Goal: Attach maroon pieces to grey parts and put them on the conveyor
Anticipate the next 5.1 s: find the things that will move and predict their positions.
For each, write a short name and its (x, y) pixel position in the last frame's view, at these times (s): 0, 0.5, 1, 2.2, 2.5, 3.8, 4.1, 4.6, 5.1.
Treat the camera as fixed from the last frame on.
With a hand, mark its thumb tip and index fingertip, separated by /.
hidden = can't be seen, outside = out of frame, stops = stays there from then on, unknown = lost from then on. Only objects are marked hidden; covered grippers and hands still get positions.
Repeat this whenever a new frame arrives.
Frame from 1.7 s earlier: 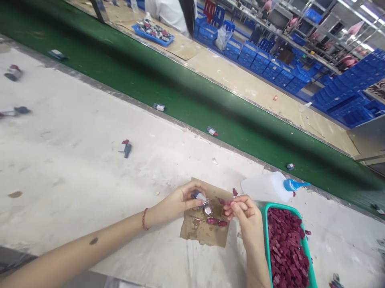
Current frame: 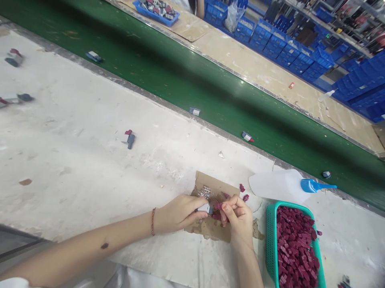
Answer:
grey plastic part: (205, 209) (203, 209) (202, 215) (321, 173) stops
grey plastic part: (195, 111) (195, 111) (195, 111) (243, 136) (247, 137) (201, 181) (203, 181) (206, 188) (207, 205)
maroon plastic piece: (218, 207) (210, 208) (216, 215) (241, 141) (245, 132) stops
maroon plastic piece: hidden hidden hidden hidden (298, 234) (215, 204) (212, 203) (225, 201) (218, 206)
left hand: (208, 213)/(204, 216) (208, 214)/(203, 216) (207, 221)/(196, 224) (236, 138)/(239, 135) (239, 137)/(243, 132) (207, 195)/(210, 176) (207, 185)/(212, 176) (211, 199)/(211, 190) (210, 214)/(211, 211)
right hand: (224, 200)/(226, 211) (212, 205)/(216, 214) (212, 216)/(210, 231) (283, 232)/(275, 228) (288, 233)/(287, 233) (217, 202)/(217, 213) (215, 202)/(214, 213) (231, 197)/(228, 204) (223, 205)/(219, 212)

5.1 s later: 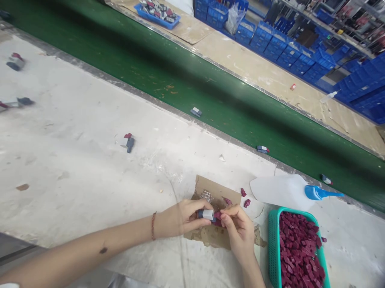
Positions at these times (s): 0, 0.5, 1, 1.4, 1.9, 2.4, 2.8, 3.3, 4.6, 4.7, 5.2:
grey plastic part: (206, 214) (205, 216) (206, 216) (202, 147) (332, 181) stops
grey plastic part: (196, 112) (196, 112) (196, 112) (196, 112) (235, 134) (235, 142) (206, 195) (197, 196) (203, 216) (203, 219) (204, 222)
maroon plastic piece: (218, 216) (214, 217) (225, 225) (222, 151) (244, 128) stops
maroon plastic piece: hidden hidden hidden hidden hidden (316, 253) (243, 228) (216, 221) (218, 223) (216, 224) (214, 228)
left hand: (210, 221)/(211, 218) (210, 222)/(212, 218) (212, 222)/(215, 220) (205, 150)/(206, 147) (230, 137)/(234, 132) (232, 137)/(234, 141) (212, 183)/(212, 178) (205, 195)/(210, 188) (208, 221)/(206, 211) (208, 222)/(206, 213) (208, 225)/(206, 219)
right hand: (223, 212)/(220, 218) (216, 213)/(212, 219) (221, 220)/(218, 232) (289, 234)/(287, 233) (290, 234)/(285, 233) (312, 249)/(299, 234) (241, 214)/(236, 216) (217, 211)/(213, 218) (222, 219)/(217, 221) (220, 219)/(215, 222) (216, 223)/(209, 226)

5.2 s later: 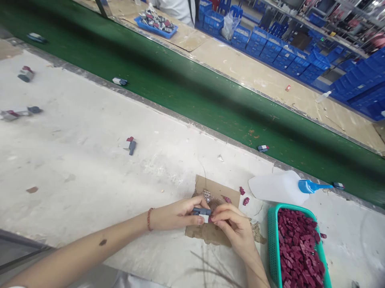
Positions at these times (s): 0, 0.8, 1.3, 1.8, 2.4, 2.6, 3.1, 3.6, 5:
grey plastic part: (202, 214) (207, 212) (221, 128) (247, 136) stops
grey plastic part: (120, 82) (120, 82) (120, 82) (146, 91) (171, 101) (180, 120) (211, 187) (204, 190) (209, 211)
maroon plastic piece: (211, 218) (222, 219) (239, 169) (251, 134) (251, 134) (251, 134) (251, 134) hidden hidden
maroon plastic piece: hidden hidden hidden hidden hidden hidden (222, 211) (211, 209) (215, 212)
left hand: (208, 220)/(206, 215) (208, 214)/(208, 211) (212, 132)/(216, 125) (181, 110)/(177, 98) (171, 103)/(167, 92) (175, 116)/(180, 114) (212, 182)/(211, 176) (212, 198)/(214, 187) (213, 218)/(208, 214)
right hand: (216, 219)/(209, 222) (220, 216)/(214, 216) (235, 206)/(228, 205) (280, 224)/(275, 214) (288, 227)/(280, 223) (290, 225)/(284, 222) (221, 208)/(220, 215) (215, 208)/(215, 220) (220, 206)/(217, 216)

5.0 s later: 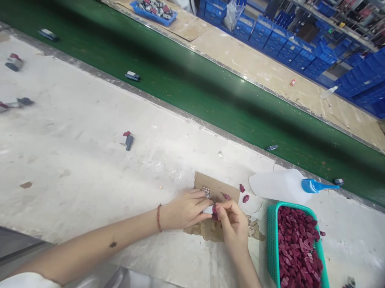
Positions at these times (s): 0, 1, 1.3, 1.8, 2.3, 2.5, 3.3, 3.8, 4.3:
grey plastic part: (208, 210) (213, 216) (210, 192) (213, 119) (231, 128) stops
grey plastic part: (132, 76) (132, 76) (132, 76) (132, 76) (185, 100) (187, 108) (194, 190) (190, 188) (202, 207)
maroon plastic piece: (215, 210) (218, 214) (217, 193) (218, 121) (229, 131) stops
maroon plastic piece: hidden hidden hidden hidden (342, 265) hidden (209, 216) (204, 207) (209, 209)
left hand: (212, 216)/(207, 211) (217, 219)/(206, 231) (207, 193)/(209, 186) (211, 125)/(214, 118) (186, 99)/(185, 100) (186, 106)/(191, 111) (205, 193)/(204, 186) (204, 191)/(203, 195) (207, 211)/(207, 209)
right hand: (219, 204)/(216, 214) (204, 219)/(211, 198) (280, 218)/(274, 210) (287, 214)/(282, 212) (293, 231)/(283, 220) (268, 218)/(256, 211) (214, 207)/(212, 215) (214, 206)/(212, 215) (222, 204)/(215, 208)

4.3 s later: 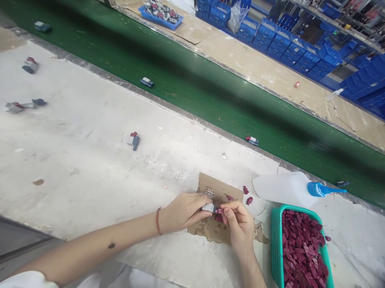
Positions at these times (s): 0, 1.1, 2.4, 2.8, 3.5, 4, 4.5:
grey plastic part: (209, 208) (216, 219) (235, 122) stops
grey plastic part: (147, 82) (147, 82) (195, 109) (198, 133) (197, 186) (196, 186) (203, 195)
maroon plastic piece: (219, 210) (226, 222) (241, 123) stops
maroon plastic piece: hidden hidden (293, 230) (242, 213) (216, 209) (218, 211) (229, 208)
left hand: (212, 212)/(210, 210) (210, 219)/(209, 219) (196, 110)/(197, 106) (202, 133)/(203, 132) (210, 188)/(209, 181) (205, 187)/(204, 189) (209, 199)/(216, 194)
right hand: (226, 205)/(219, 210) (217, 214)/(210, 224) (303, 233)/(297, 228) (249, 219)/(245, 217) (221, 212)/(217, 221) (224, 211)/(221, 218) (234, 209)/(234, 211)

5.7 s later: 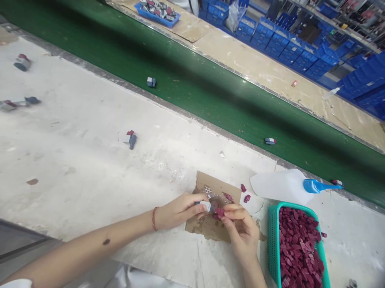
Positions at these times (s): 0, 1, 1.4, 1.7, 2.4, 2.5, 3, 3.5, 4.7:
grey plastic part: (205, 206) (206, 214) (212, 214) (216, 188) (222, 119) stops
grey plastic part: (152, 82) (152, 82) (152, 82) (152, 82) (197, 109) (197, 109) (205, 147) (202, 180) (207, 204)
maroon plastic piece: (220, 212) (212, 214) (218, 216) (223, 190) (224, 124) stops
maroon plastic piece: hidden hidden hidden hidden (298, 238) (292, 234) (238, 201) (214, 205) (221, 207)
left hand: (209, 204)/(202, 215) (210, 212)/(194, 220) (208, 218)/(195, 224) (206, 189)/(208, 188) (199, 112)/(201, 105) (200, 111)/(201, 106) (212, 152)/(210, 149) (208, 189)/(210, 176) (211, 211)/(204, 216)
right hand: (224, 216)/(222, 220) (216, 221)/(210, 224) (211, 221)/(206, 223) (272, 228)/(266, 219) (305, 233)/(296, 231) (297, 227)/(286, 223) (239, 200)/(234, 190) (216, 203)/(216, 210) (227, 203)/(220, 206)

